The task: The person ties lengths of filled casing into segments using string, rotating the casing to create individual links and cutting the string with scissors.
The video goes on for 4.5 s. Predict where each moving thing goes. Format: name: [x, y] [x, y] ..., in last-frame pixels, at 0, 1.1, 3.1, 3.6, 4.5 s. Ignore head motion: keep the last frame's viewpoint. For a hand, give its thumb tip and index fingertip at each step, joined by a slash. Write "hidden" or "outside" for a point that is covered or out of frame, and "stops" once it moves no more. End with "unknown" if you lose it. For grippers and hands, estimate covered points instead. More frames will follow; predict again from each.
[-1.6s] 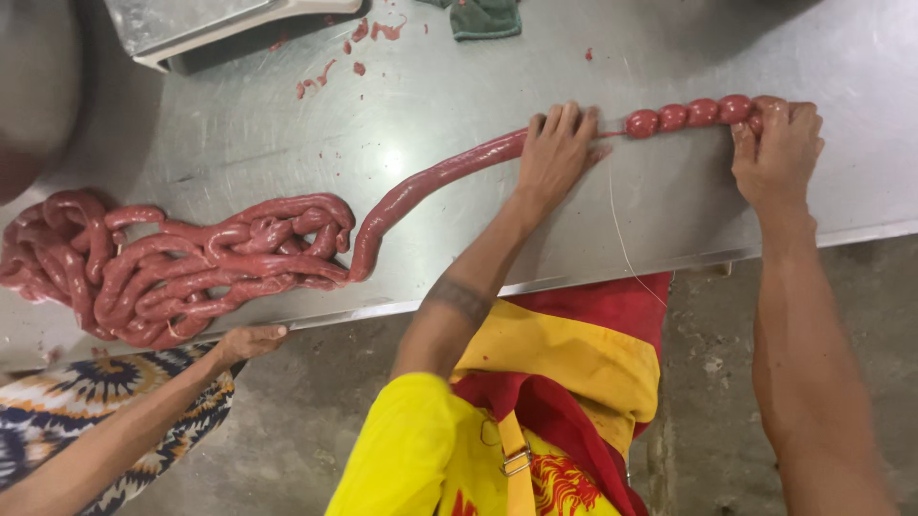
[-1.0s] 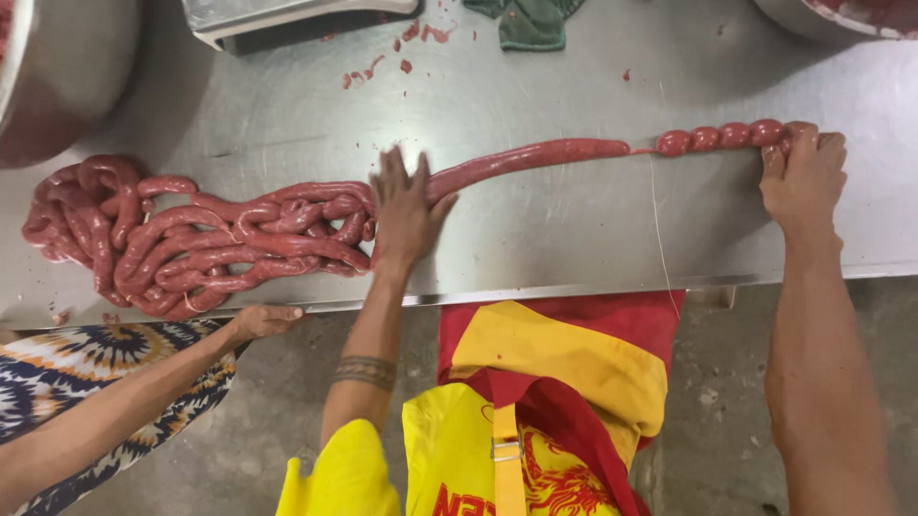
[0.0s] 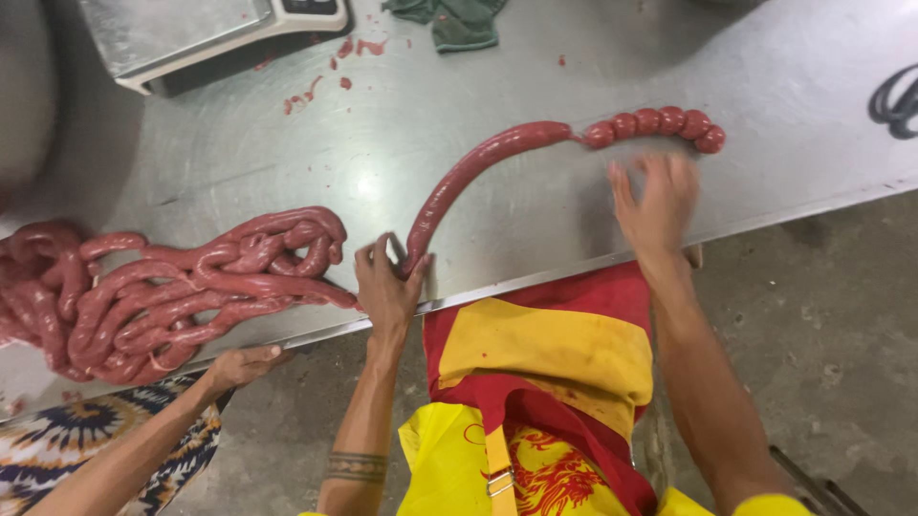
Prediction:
thin white string: [608, 215] [701, 198] [632, 279] [687, 356] [622, 249]
left hand: [431, 258]/[403, 238] [551, 144]/[548, 88] [524, 137]/[518, 111] [526, 143]/[524, 125] [534, 146]/[550, 140]
right hand: [602, 184]/[614, 173] [744, 182]/[768, 169] [750, 426]/[737, 400] [745, 404]/[735, 397] [672, 295]/[693, 277]

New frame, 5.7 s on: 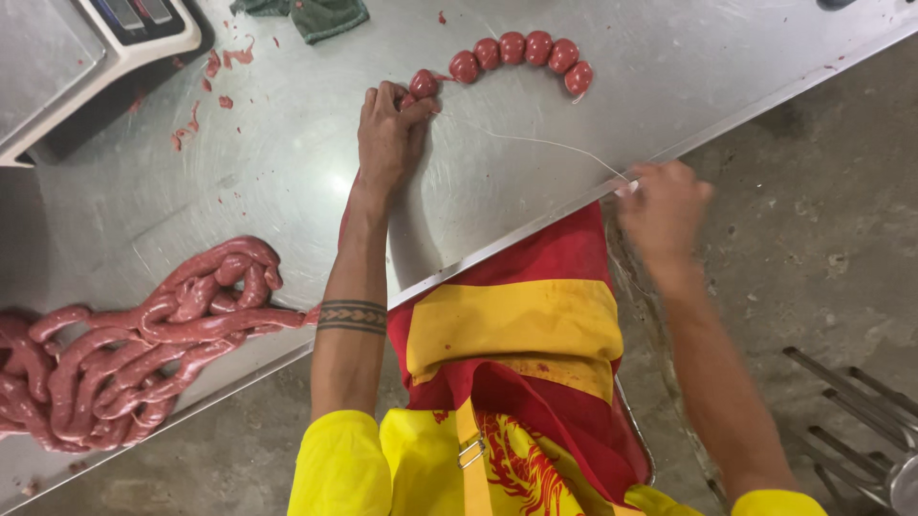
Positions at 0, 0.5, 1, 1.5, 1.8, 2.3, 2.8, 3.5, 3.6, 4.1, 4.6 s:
red sausage casing strand with tied links: [426, 83] [425, 83] [428, 92] [438, 100] [434, 102] [430, 119] [428, 142] [423, 116] [425, 119] [432, 101] [441, 101]
thin white string: [559, 145] [517, 164] [623, 226] [556, 147] [561, 201] [570, 243] [578, 147] [523, 229] [523, 237] [519, 219] [581, 145]
left hand: [426, 116]/[436, 105] [423, 119]/[435, 109] [432, 125]/[440, 113] [416, 147]/[376, 93] [412, 134]/[396, 115] [417, 169]/[430, 155] [408, 176]/[367, 128] [396, 186]/[402, 171] [395, 179]/[403, 164] [394, 153]/[404, 141] [388, 175]/[353, 125]
right hand: [628, 193]/[643, 175] [577, 186]/[589, 180] [807, 350]/[791, 339] [578, 100]/[592, 81] [528, 286]/[524, 238] [811, 362]/[793, 361] [471, 139]/[466, 117] [718, 241]/[728, 215] [628, 161]/[668, 116] [717, 315]/[706, 324] [694, 92]/[712, 74]

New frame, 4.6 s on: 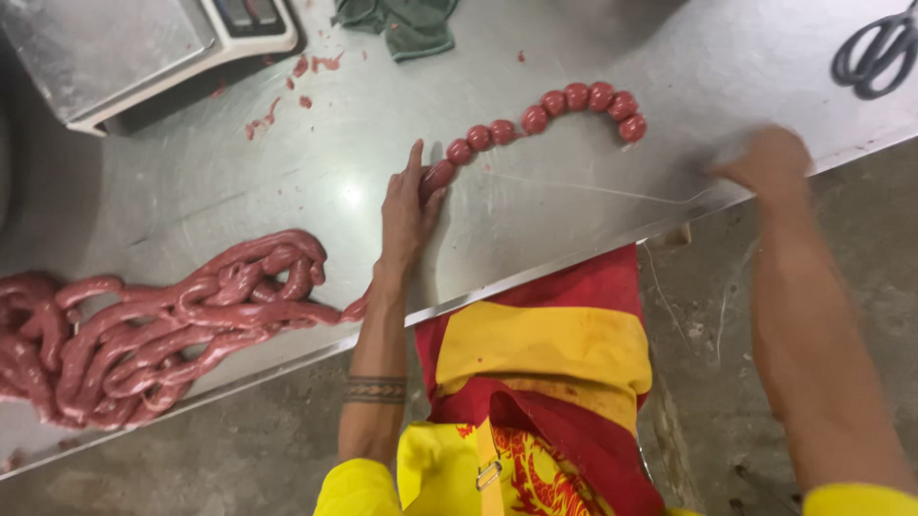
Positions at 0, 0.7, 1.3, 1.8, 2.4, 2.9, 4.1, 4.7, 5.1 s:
red sausage casing strand with tied links: [502, 132] [490, 138] [495, 157] [485, 165] [474, 166] [485, 176] [484, 202] [509, 210] [511, 125]
thin white string: [610, 192] [591, 285] [584, 216] [669, 311] [609, 223] [563, 262] [540, 301] [533, 276] [561, 272]
left hand: [439, 190]/[418, 141] [432, 187]/[438, 165] [419, 217]/[378, 183] [405, 215]/[390, 178] [394, 252]/[360, 214] [395, 244]/[379, 228] [387, 251]/[384, 251] [406, 248]/[401, 240] [403, 197]/[422, 173]
right hand: [721, 161]/[738, 147] [778, 457]/[768, 436] [535, 131]/[542, 130] [786, 423]/[781, 429] [791, 183]/[785, 166] [582, 374]/[570, 334] [660, 386]/[638, 359] [650, 193]/[704, 150] [701, 222]/[725, 192]

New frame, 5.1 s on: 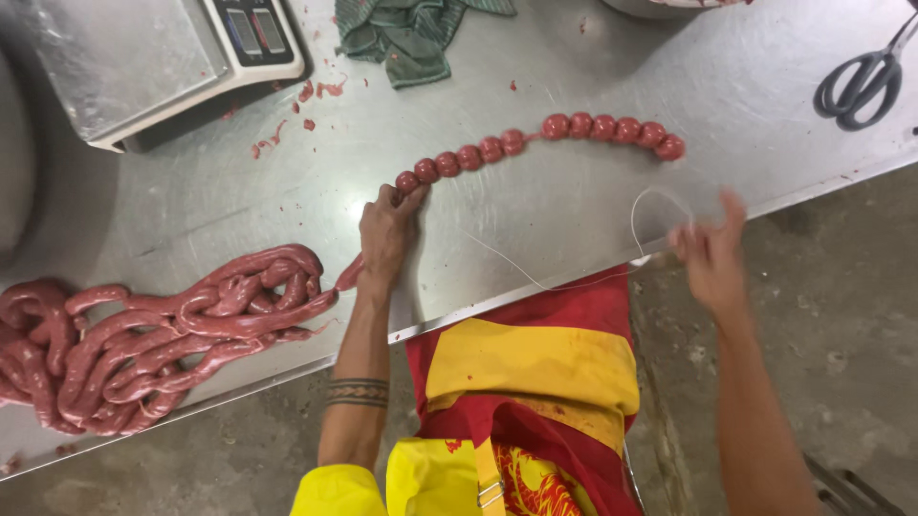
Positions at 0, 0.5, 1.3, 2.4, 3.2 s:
red sausage casing strand with tied links: [512, 142] [506, 154] [493, 180] [487, 185] [469, 197]
thin white string: [559, 288] [613, 224] [605, 335] [557, 236] [552, 238]
black-handled scissors: [866, 80] [866, 80] [866, 80] [711, 180] [584, 212]
left hand: [408, 207]/[426, 185] [421, 229]/[394, 186] [417, 219]/[409, 194] [385, 269]/[386, 282] [383, 260]/[352, 234]
right hand: [694, 239]/[716, 211] [848, 230]/[861, 199] [791, 430]/[783, 405] [733, 169]/[710, 170] [618, 221]/[625, 223]

